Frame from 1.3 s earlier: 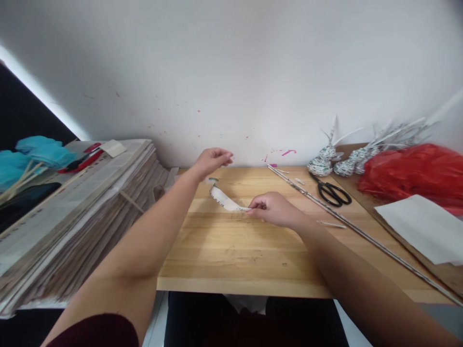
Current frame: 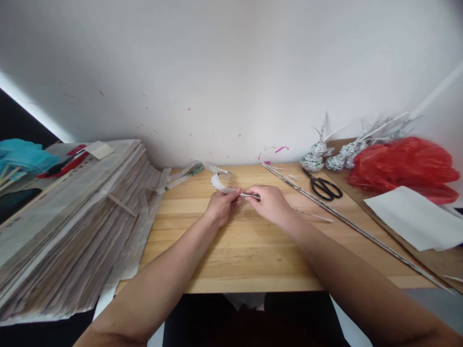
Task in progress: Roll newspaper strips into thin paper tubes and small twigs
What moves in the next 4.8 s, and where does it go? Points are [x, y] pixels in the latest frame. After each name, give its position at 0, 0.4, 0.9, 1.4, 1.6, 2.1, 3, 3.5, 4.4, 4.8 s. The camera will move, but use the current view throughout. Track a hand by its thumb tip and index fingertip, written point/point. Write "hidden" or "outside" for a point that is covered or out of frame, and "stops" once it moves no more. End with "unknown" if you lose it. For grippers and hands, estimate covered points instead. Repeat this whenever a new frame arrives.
newspaper strip partly rolled into a thin tube: [233, 192] [232, 193] [226, 192] [223, 211] [233, 194] [241, 186] [229, 193] stops
left hand: [244, 189]/[240, 191] [238, 187]/[236, 191] [198, 158]/[199, 158] [193, 224]/[194, 209] [199, 167]/[223, 157] [240, 184]/[234, 187] [234, 191]/[232, 192] [236, 192]/[234, 194] [236, 192]/[233, 192] [239, 195]/[236, 195]
right hand: [247, 197]/[243, 198] [244, 200]/[240, 201] [246, 202]/[245, 203] [254, 189]/[251, 191] [244, 203]/[243, 204] [249, 195]/[248, 197] [243, 200]/[243, 203] [242, 201]/[242, 209] [245, 198]/[243, 204] [243, 200]/[246, 208]

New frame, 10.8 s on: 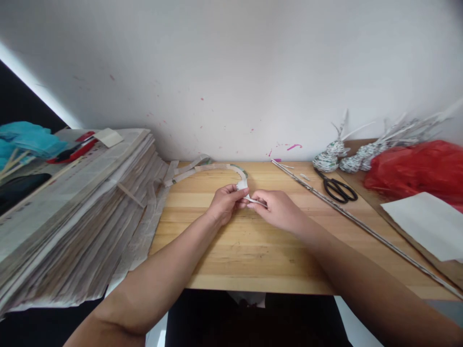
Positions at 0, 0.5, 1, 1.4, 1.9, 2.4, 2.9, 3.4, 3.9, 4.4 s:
right hand: [251, 203]/[254, 209] [252, 201]/[256, 212] [250, 203]/[254, 208] [253, 201]/[255, 214] [253, 198]/[255, 212] [251, 204]/[253, 206] [252, 202]/[258, 219] [250, 203]/[254, 209] [252, 203]/[258, 221] [253, 200]/[257, 208]

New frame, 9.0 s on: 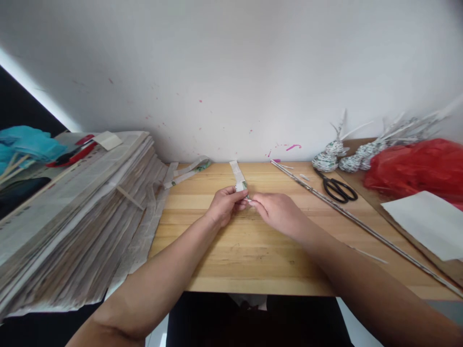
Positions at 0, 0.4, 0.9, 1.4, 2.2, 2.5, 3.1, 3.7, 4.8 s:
right hand: [252, 202]/[254, 208] [251, 199]/[254, 215] [251, 202]/[252, 215] [251, 203]/[255, 218] [251, 201]/[253, 218] [251, 201]/[252, 210] stops

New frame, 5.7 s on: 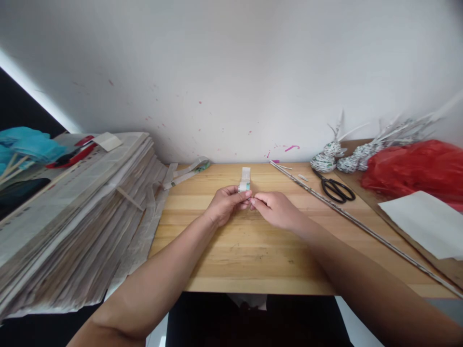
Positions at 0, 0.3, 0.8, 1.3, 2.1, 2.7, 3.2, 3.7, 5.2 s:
newspaper strip partly rolled into a thin tube: [247, 196] [247, 197] [245, 196] [246, 196] [251, 197] [255, 201] [255, 202] [253, 200] [246, 195]
left hand: [252, 193]/[248, 195] [252, 193]/[248, 197] [251, 193]/[246, 196] [251, 193]/[247, 196] [248, 188]/[242, 186] [256, 204]/[254, 202] [255, 204]/[253, 203] [255, 204]/[251, 202] [249, 192]/[247, 195]
right hand: [252, 200]/[254, 210] [252, 200]/[253, 214] [250, 203]/[250, 208] [251, 201]/[252, 209] [254, 201]/[257, 204] [256, 202]/[258, 206] [256, 206]/[258, 208] [253, 209]/[255, 209] [255, 199]/[250, 200]

